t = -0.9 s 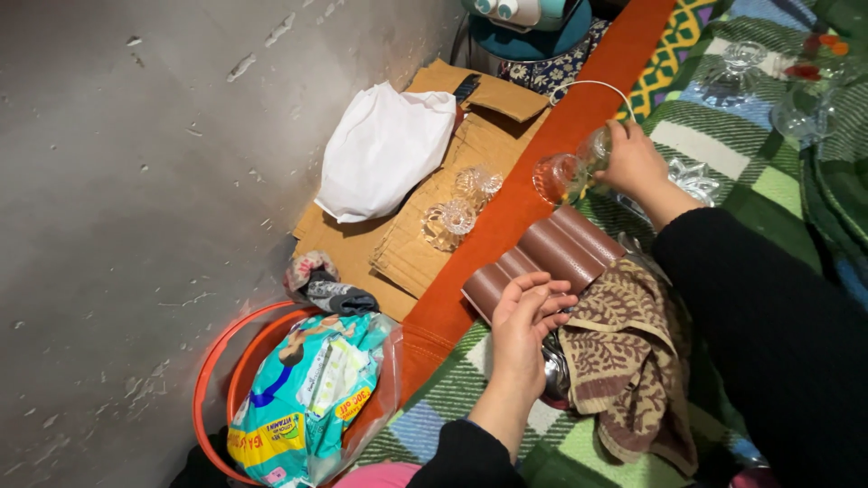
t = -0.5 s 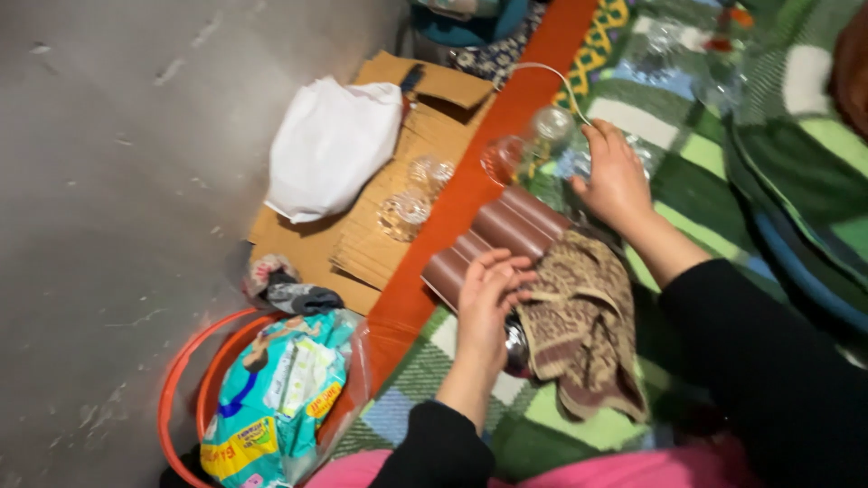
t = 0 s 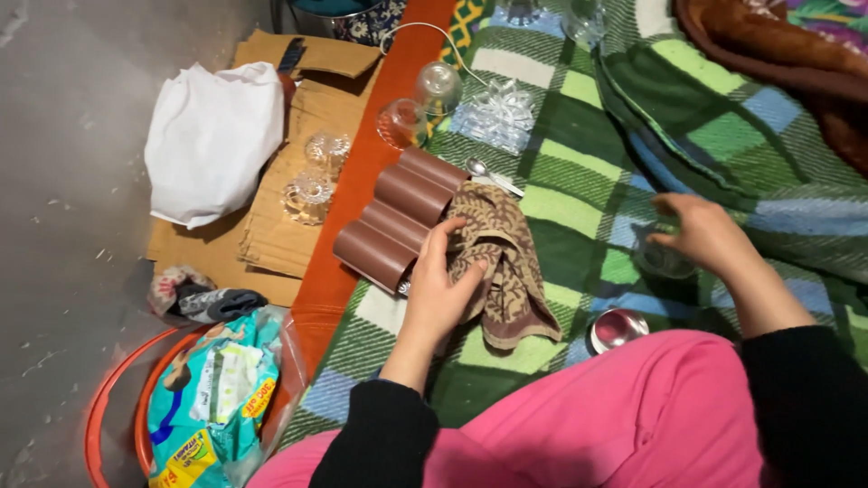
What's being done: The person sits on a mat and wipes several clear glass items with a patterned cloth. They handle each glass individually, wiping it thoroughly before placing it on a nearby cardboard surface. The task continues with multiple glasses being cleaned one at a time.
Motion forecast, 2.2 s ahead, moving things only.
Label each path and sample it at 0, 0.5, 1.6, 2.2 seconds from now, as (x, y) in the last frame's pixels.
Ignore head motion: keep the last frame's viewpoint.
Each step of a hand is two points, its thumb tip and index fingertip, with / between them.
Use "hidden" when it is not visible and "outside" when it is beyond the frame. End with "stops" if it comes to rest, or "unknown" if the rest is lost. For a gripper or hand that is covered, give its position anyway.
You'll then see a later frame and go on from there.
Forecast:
small clear glass bowl: (665, 253) (666, 252) (435, 254) (421, 254)
left hand: (481, 260)/(466, 223) (486, 262)/(471, 227) (380, 233)/(419, 212) (407, 244)/(404, 221)
right hand: (651, 242)/(656, 200) (680, 260)/(683, 248) (494, 240)/(513, 213) (501, 240)/(499, 236)

